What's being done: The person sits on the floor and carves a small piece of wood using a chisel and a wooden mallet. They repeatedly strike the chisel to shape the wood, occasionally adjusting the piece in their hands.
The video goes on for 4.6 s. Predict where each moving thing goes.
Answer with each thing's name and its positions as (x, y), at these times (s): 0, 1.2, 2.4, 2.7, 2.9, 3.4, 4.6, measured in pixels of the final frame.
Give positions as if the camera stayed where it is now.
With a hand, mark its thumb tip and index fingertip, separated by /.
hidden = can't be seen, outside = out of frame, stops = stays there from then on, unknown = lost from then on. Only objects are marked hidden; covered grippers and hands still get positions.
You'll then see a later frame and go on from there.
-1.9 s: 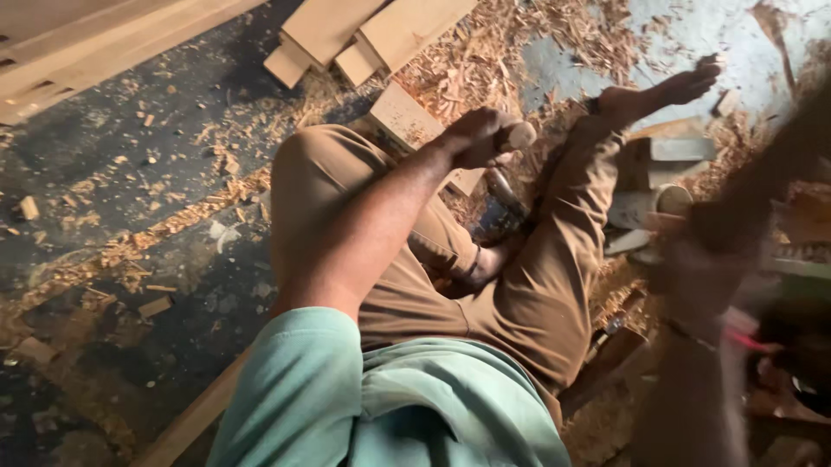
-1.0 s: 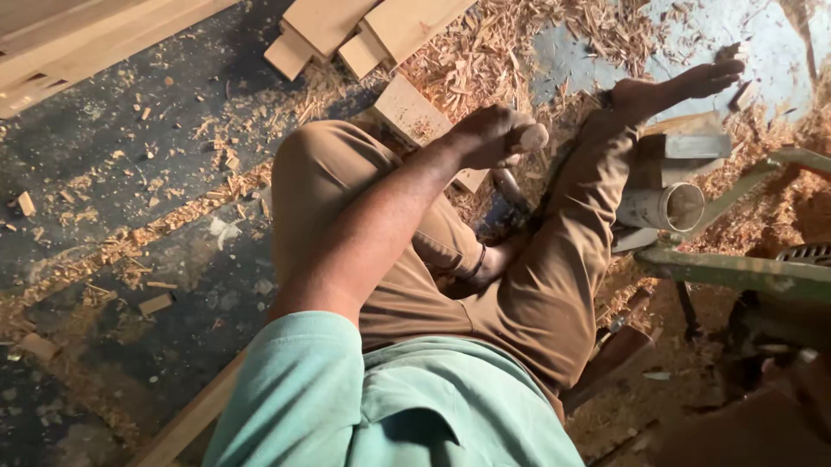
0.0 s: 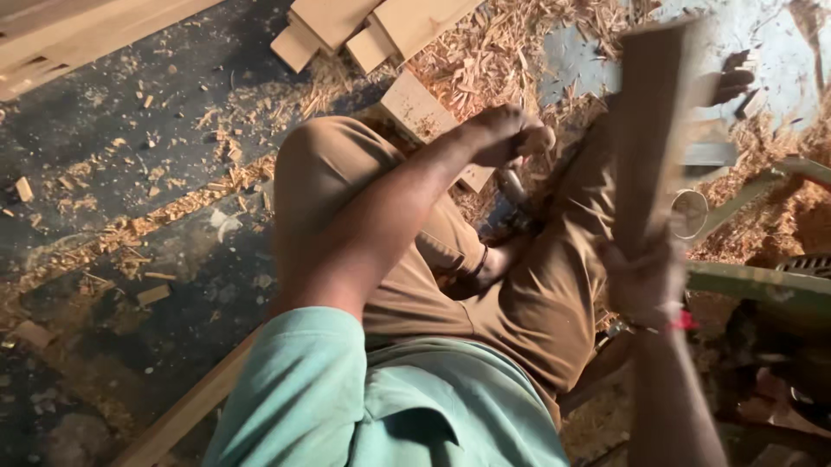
tapered wooden mallet: (653, 136) (563, 155) (767, 278) (762, 209) (513, 101) (551, 108) (761, 163)
wood-handled chisel with straight blade: (532, 140) (511, 145) (473, 81) (484, 95) hidden hidden (526, 132)
left hand: (539, 134)/(541, 143) (526, 163)/(533, 144) (511, 84)/(491, 90) (521, 107)/(500, 108) (524, 117)/(514, 102) (539, 142)/(533, 116) (549, 153)/(536, 141)
right hand: (607, 248)/(641, 232) (571, 243)/(608, 222) (705, 293)/(770, 253) (673, 224)/(715, 180) (590, 200)/(612, 98) (600, 209)/(628, 130) (651, 227)/(715, 189)

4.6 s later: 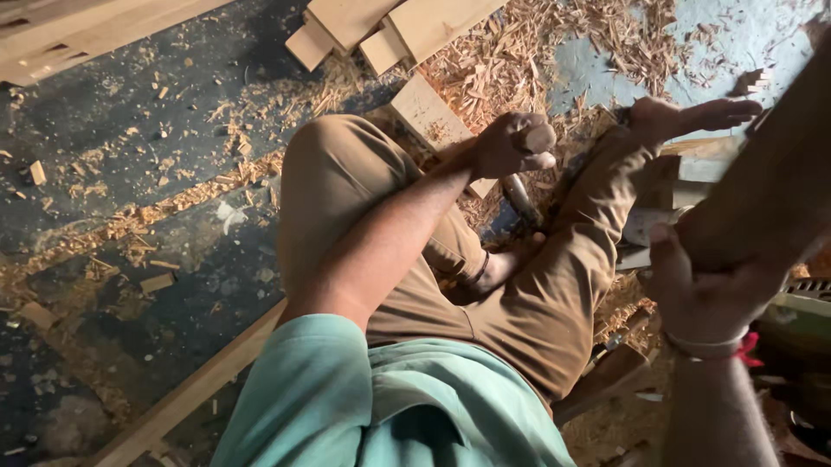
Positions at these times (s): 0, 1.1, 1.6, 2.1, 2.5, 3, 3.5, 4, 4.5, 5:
tapered wooden mallet: (766, 182) (777, 262) (761, 263) (755, 264) (648, 141) (720, 147) (748, 236) (561, 173) (567, 161) (590, 155)
wood-handled chisel with straight blade: (534, 140) (538, 107) (538, 121) (529, 138) (528, 150) (537, 127) (517, 98) (519, 128) (521, 152) (528, 156)
left hand: (555, 162)/(543, 150) (569, 135)/(546, 124) (561, 148)/(550, 134) (554, 159)/(541, 146) (546, 162)/(540, 135) (563, 151)/(549, 136) (552, 126)/(528, 117) (542, 189)/(545, 160) (548, 168)/(553, 130) (550, 172)/(547, 148)
right hand: (653, 241)/(719, 206) (722, 274)/(775, 262) (696, 295)/(769, 275) (668, 291)/(726, 274) (603, 244)/(668, 205) (633, 272)/(669, 261) (664, 292)/(792, 272) (572, 252)/(615, 214) (574, 250)/(621, 194) (579, 251)/(638, 207)

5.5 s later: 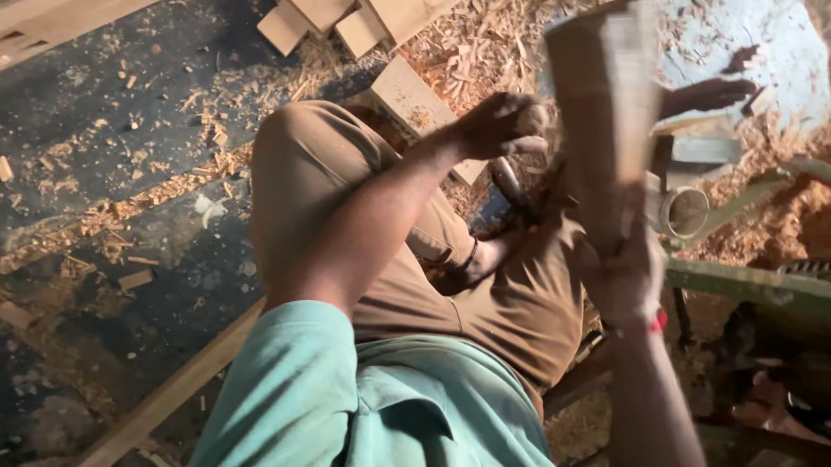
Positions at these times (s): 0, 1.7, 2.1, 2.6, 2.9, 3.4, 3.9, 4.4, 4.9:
tapered wooden mallet: (604, 130) (506, 247) (491, 255) (491, 255) (491, 255) (491, 255) (491, 255) (491, 255) (487, 248)
wood-handled chisel with straight blade: (528, 122) hidden (463, 30) (474, 30) (448, 52) stops
wood-handled chisel with wide flared blade: (509, 187) (509, 187) (509, 187) (513, 174) (585, 169) (548, 184) (485, 161) (463, 112) (507, 83)
wooden rail with mortise slot: (447, 153) (447, 153) (447, 153) (447, 153) (447, 153) (463, 135) (503, 123) (595, 94) (595, 94)
left hand: (554, 144)/(549, 120) outside (485, 57)/(443, 25) (470, 55)/outside (466, 111)/(449, 67) (440, 146)/(428, 116) (499, 93)/(498, 112) (457, 36)/(461, 52) (523, 115)/(504, 109)
right hand: (580, 243)/(658, 188) (523, 294)/(513, 271) (518, 209)/(527, 194) (506, 195)/(513, 194) (575, 169)/(562, 170) (553, 191)/(526, 196) (477, 204)/(479, 166) (479, 187)/(456, 198) (468, 250)/(506, 222)

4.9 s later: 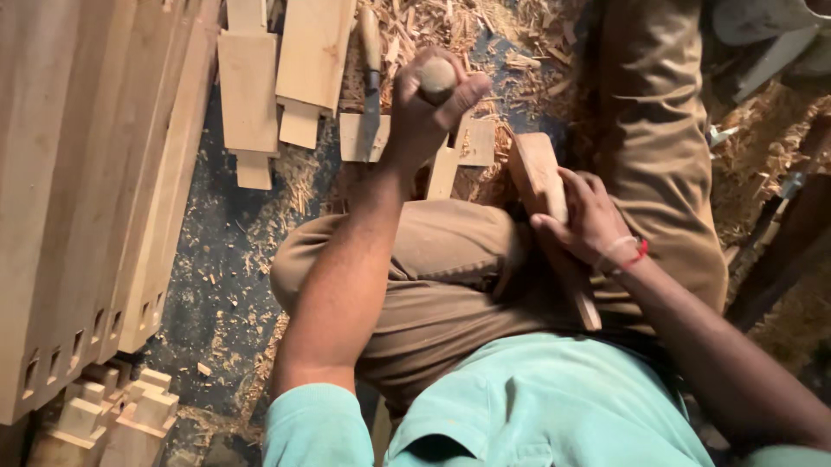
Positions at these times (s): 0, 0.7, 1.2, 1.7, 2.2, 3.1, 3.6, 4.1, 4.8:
tapered wooden mallet: (551, 214) (551, 222) (549, 218) (545, 223) (560, 210) (536, 77) (473, 80) (476, 70) (541, 23)
wood-handled chisel with wide flared blade: (436, 80) (427, 95) (429, 106) (425, 108) (425, 98) (427, 99) hidden hidden (471, 92)
left hand: (483, 84)/(462, 89) (477, 88)/(457, 94) (479, 95)/(455, 104) (474, 99)/(452, 106) (475, 87)/(455, 95) (462, 95)/(448, 72) (468, 91)/(451, 80) (483, 85)/(465, 73) (518, 85)/(497, 88)
right hand: (536, 221)/(560, 168) (535, 228)/(567, 174) (533, 233)/(566, 182) (535, 249)/(543, 217) (562, 234)/(554, 227) (612, 203)/(691, 70) (588, 168)/(548, 91) (595, 146)/(553, 79) (643, 154)/(667, 45)

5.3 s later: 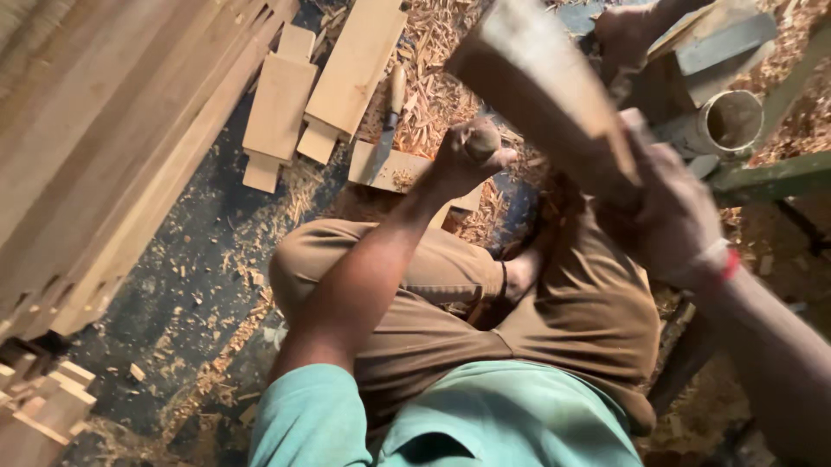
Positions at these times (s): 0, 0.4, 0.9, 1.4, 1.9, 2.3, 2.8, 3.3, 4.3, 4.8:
tapered wooden mallet: (545, 101) (533, 130) (563, 121) (746, 185) (770, 203) (754, 181) (538, 216) (530, 229) (528, 103) (617, 99)
wood-handled chisel with wide flared blade: (480, 144) (488, 149) (506, 139) (513, 141) (514, 141) (511, 144) (476, 127) (468, 119) (477, 139) (483, 146)
left hand: (514, 154)/(497, 153) (516, 159)/(499, 121) (529, 157)/(529, 142) (531, 164)/(526, 145) (532, 164)/(523, 147) (526, 167)/(518, 141) (508, 126)/(486, 144) (507, 126)/(486, 125) (509, 152)/(493, 133) (515, 156)/(494, 130)
right hand: (613, 211)/(643, 127) (602, 203)/(604, 164) (599, 221)/(616, 153) (656, 217)/(669, 171) (693, 223)/(730, 145) (671, 224)/(736, 128) (540, 266)/(545, 228) (528, 272)/(532, 234) (607, 187)/(612, 96) (641, 200)/(699, 94)

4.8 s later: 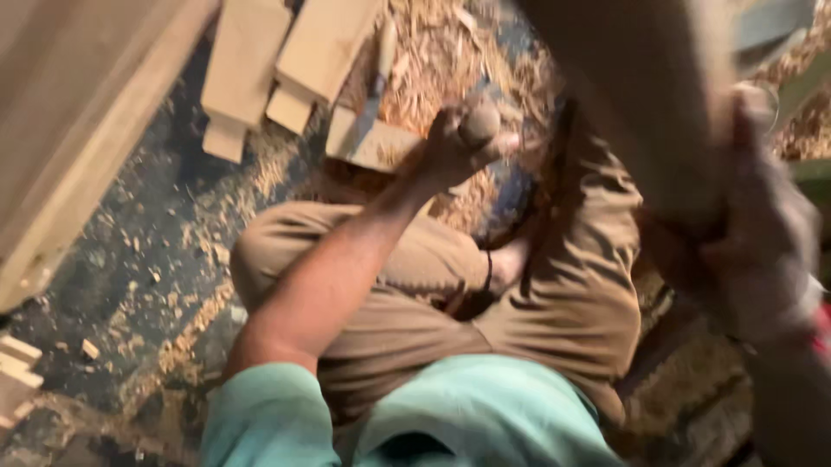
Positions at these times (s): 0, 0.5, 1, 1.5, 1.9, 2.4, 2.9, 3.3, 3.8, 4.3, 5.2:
tapered wooden mallet: (643, 97) (490, 101) (521, 99) (544, 95) (516, 135) (530, 133) (517, 223) (520, 225) (605, 160) (613, 145) (499, 127)
wood-handled chisel with wide flared blade: (479, 125) (473, 129) (467, 133) (472, 129) (475, 133) (477, 138) (467, 73) (458, 92) (449, 128) (444, 126) hidden
left hand: (513, 139)/(493, 106) (483, 132)/(477, 116) (497, 140)/(480, 107) (503, 147)/(483, 124) (504, 156)/(498, 117) (501, 150)/(488, 117) (513, 84)/(489, 89) (505, 106)/(480, 107) (496, 131)/(472, 136) (487, 137)/(466, 136) (482, 145)/(471, 117)
right hand: (651, 215)/(742, 106) (581, 198)/(585, 94) (606, 210)/(617, 114) (595, 225)/(640, 141) (586, 221)/(590, 153) (568, 227)/(589, 153) (516, 266)/(518, 236) (515, 267)/(519, 257) (576, 264)/(587, 227) (583, 282)/(645, 191) (580, 243)/(587, 163)

